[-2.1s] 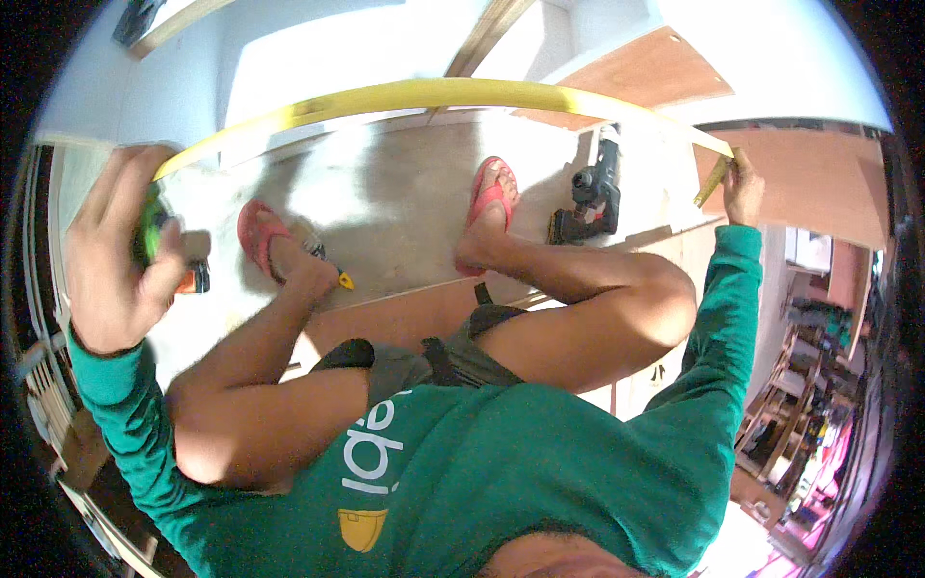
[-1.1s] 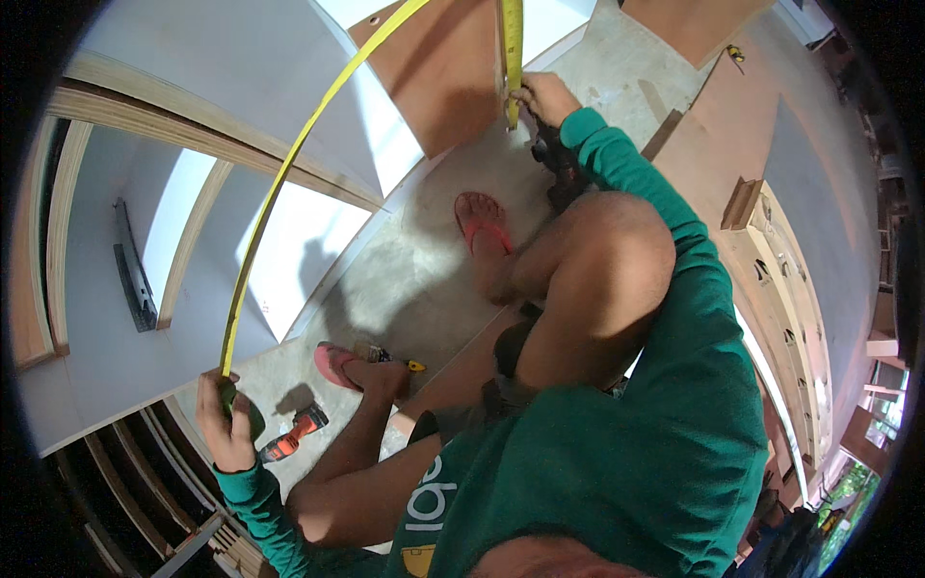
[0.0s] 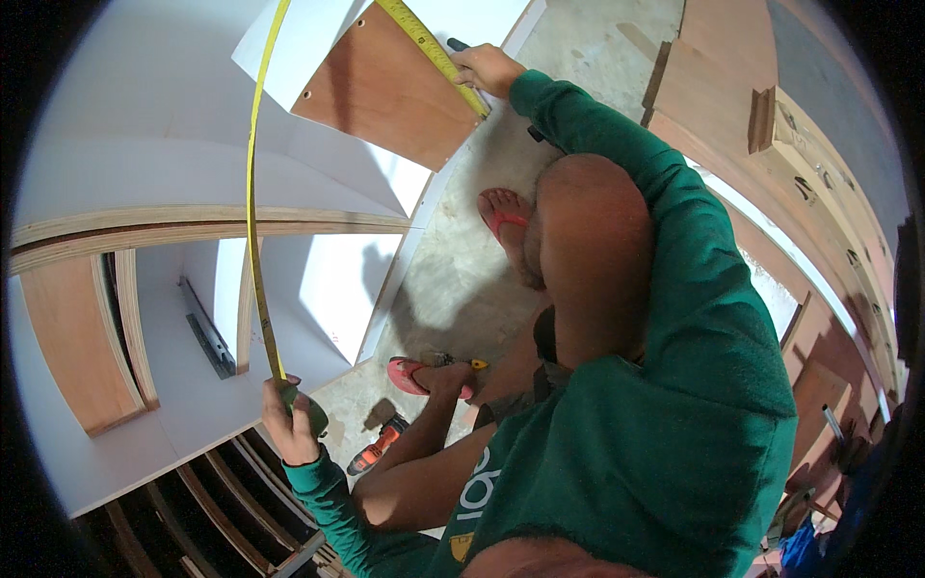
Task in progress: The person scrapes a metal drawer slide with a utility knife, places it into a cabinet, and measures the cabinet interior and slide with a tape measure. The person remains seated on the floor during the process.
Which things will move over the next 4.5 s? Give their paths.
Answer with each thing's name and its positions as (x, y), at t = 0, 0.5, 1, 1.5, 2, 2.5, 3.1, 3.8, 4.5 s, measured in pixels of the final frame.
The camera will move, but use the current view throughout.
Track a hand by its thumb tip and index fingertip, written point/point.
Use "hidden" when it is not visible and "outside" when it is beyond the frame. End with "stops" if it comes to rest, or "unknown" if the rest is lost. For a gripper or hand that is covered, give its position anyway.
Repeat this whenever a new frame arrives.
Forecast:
green tape measure with yellow blade: (296, 405) (297, 404) (296, 410) (299, 406) (300, 405) (293, 418) (251, 456) (248, 500) (243, 532)
left hand: (300, 398)/(295, 387) (296, 397)/(291, 384) (295, 399)/(288, 388) (297, 401)/(293, 389) (298, 405)/(292, 389) (289, 414)/(283, 399) (228, 441)/(219, 407) (207, 482)/(193, 445) (214, 515)/(186, 465)
right hand: (453, 80)/(450, 68) (446, 66)/(449, 57) (442, 62)/(442, 46) (433, 31)/outside (431, 39)/outside (441, 50)/(459, 29) (451, 73)/(457, 76) (437, 63)/(438, 63) (428, 62)/(443, 65)

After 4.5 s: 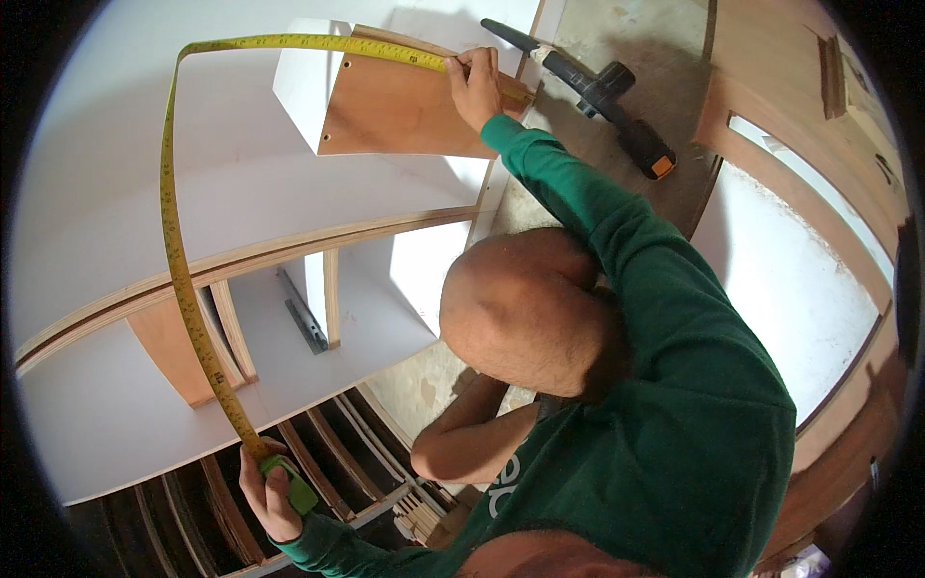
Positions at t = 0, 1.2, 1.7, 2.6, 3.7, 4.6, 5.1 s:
green tape measure with yellow blade: (291, 483) (259, 477) (259, 476) (254, 483) (253, 472) (296, 435) (385, 473)
left hand: (278, 470)/(266, 436) (237, 458)/(226, 424) (235, 458)/(218, 422) (228, 462)/(223, 437) (229, 454)/(215, 429) (288, 452)/(268, 433) (370, 494)/(358, 476)
right hand: (445, 62)/(462, 59) (382, 49)/(423, 52) (350, 47)/(410, 49) (351, 45)/(409, 50) (360, 37)/(424, 46) (379, 23)/(427, 18) (421, 52)/(441, 52)

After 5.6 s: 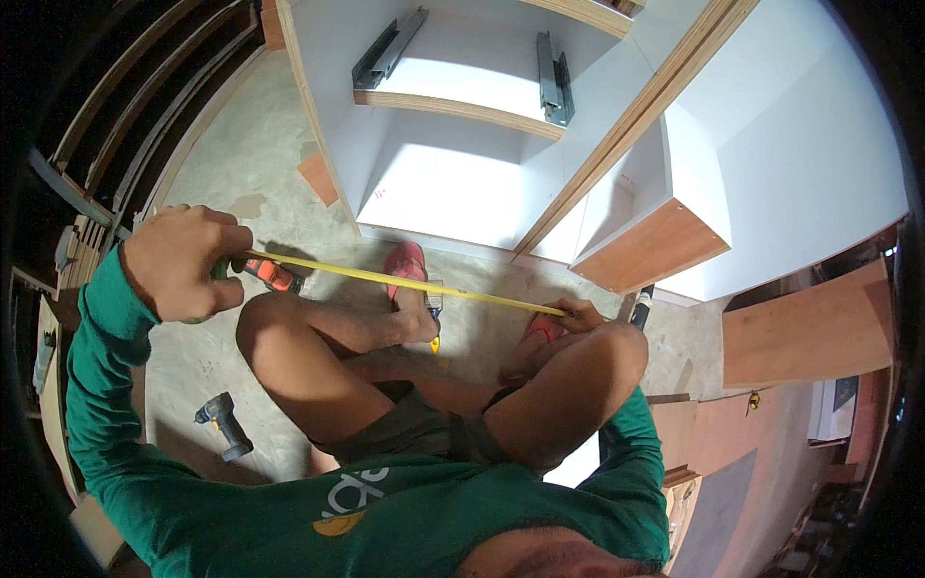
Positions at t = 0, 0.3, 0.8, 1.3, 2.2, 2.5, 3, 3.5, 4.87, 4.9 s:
green tape measure with yellow blade: (218, 270) (170, 337) (201, 486) (267, 481) (560, 267) (576, 243) (571, 230) (576, 231) (572, 248) (568, 243)
left hand: (216, 295)/(223, 259) (194, 338)/(203, 316) (228, 464)/(233, 449) (265, 464)/(300, 447) (555, 225)/(579, 238) (568, 203)/(593, 215) (561, 190)/(588, 201) (563, 190)/(591, 199) (564, 206)/(590, 215) (561, 205)/(586, 215)
right hand: (553, 316)/(546, 313) (574, 299)/(570, 307) (448, 340)/(463, 336) (422, 215)/(431, 205) (599, 139)/(602, 127) (594, 127)/(584, 103) (588, 124)/(586, 106) (590, 124)/(583, 103) (599, 174)/(605, 160) (600, 174)/(606, 162)

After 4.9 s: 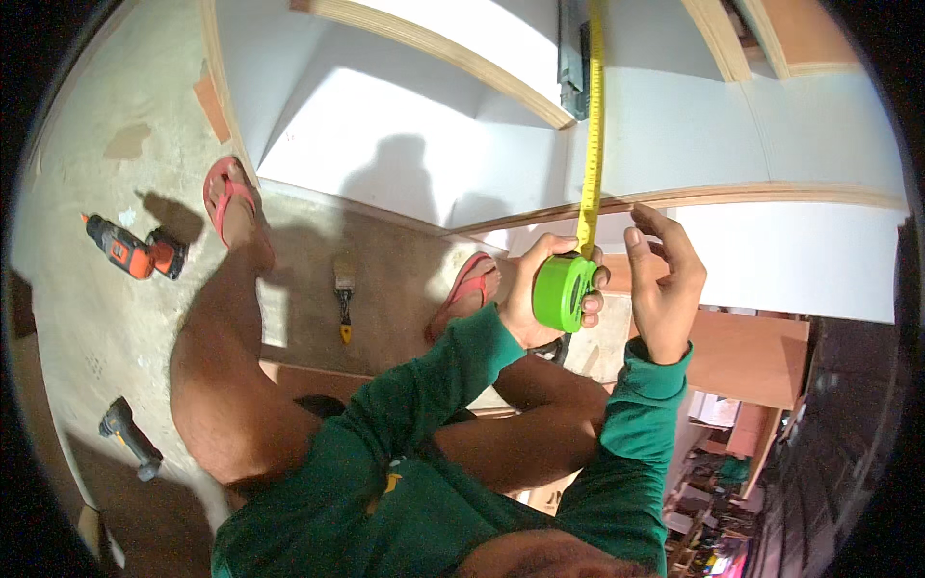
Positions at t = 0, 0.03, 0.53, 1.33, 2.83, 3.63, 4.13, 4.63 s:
green tape measure with yellow blade: (562, 292) (560, 286) (546, 286) (517, 256) (521, 273) (433, 271) (535, 312) (536, 304)
left hand: (566, 235)/(594, 258) (563, 233)/(591, 256) (552, 232)/(577, 253) (520, 201)/(554, 223) (516, 212)/(555, 235) (437, 245)/(422, 232) (543, 282)/(555, 263) (526, 277)/(521, 266)
right hand: (633, 223)/(640, 204) (630, 221)/(638, 203) (608, 227)/(613, 204) (590, 108)/(595, 92) (575, 96)/(585, 75) (523, 345)/(524, 307) (549, 327)/(528, 266) (539, 308)/(523, 273)

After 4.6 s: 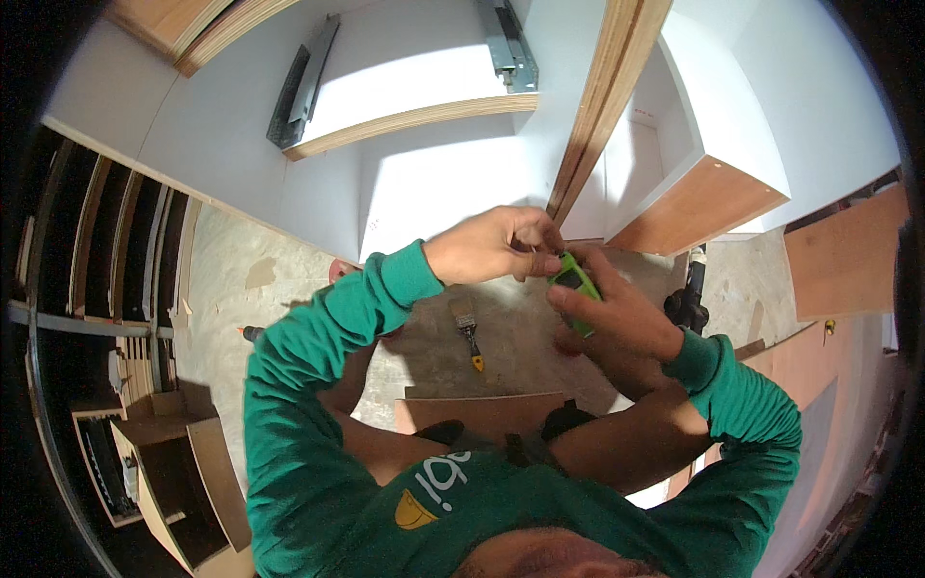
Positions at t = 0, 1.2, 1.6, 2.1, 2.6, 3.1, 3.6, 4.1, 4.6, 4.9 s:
green tape measure with yellow blade: (574, 290) (557, 343) (543, 307) (494, 300) (576, 224) (642, 233) (622, 215) (620, 202) (621, 193) (629, 193)
left hand: (550, 269)/(551, 260) (272, 304)/(295, 300) (330, 431)/(369, 421) (374, 277)/(383, 273) (477, 39)/(480, 56) (548, 22)/(547, 27) (529, 0)/(519, 5) (524, 9)/(515, 8) stops
right hand: (551, 295)/(563, 264) (528, 321)/(531, 326) (517, 265)/(518, 293) (462, 273)/(475, 271) (523, 189)/(529, 177) (555, 186)/(597, 180) (525, 188)/(589, 164) (522, 191)/(582, 138) (533, 189)/(582, 134) (529, 185)/(585, 134)

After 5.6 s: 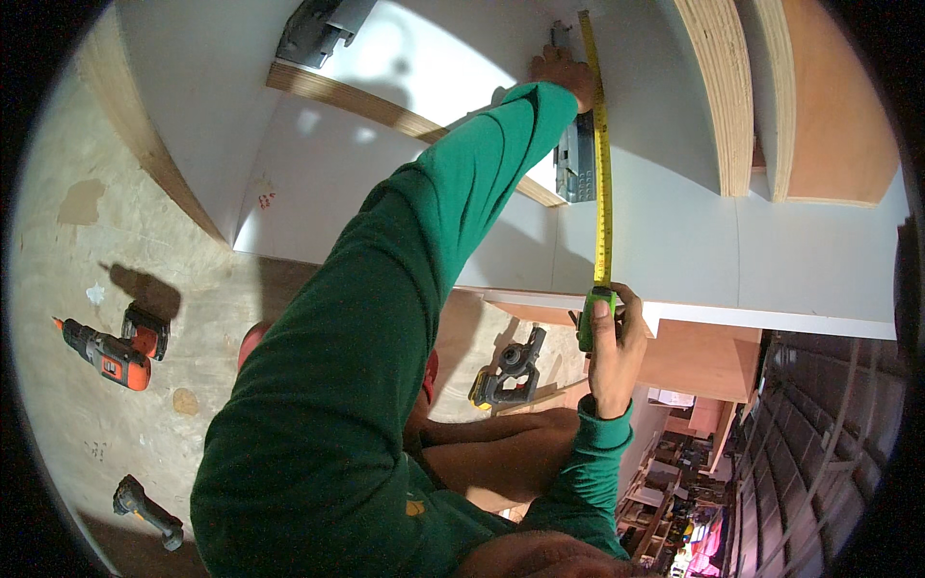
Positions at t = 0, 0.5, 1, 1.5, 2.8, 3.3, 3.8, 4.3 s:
green tape measure with yellow blade: (597, 318) (595, 329) (586, 333) (579, 332) (571, 325) (576, 326) stops
left hand: (584, 88)/(576, 72) (581, 99)/(575, 79) (578, 95)/(573, 74) (576, 97)/(573, 73) (579, 114)/(573, 109) (583, 127)/(579, 124) (585, 129)/(576, 122) (585, 162)/(573, 139)
right hand: (599, 299)/(608, 289) (603, 310)/(606, 296) (599, 315)/(603, 303) (601, 313)/(600, 302) (567, 311)/(584, 300) (561, 311)/(588, 295) (557, 311)/(589, 294) (559, 313)/(597, 295)

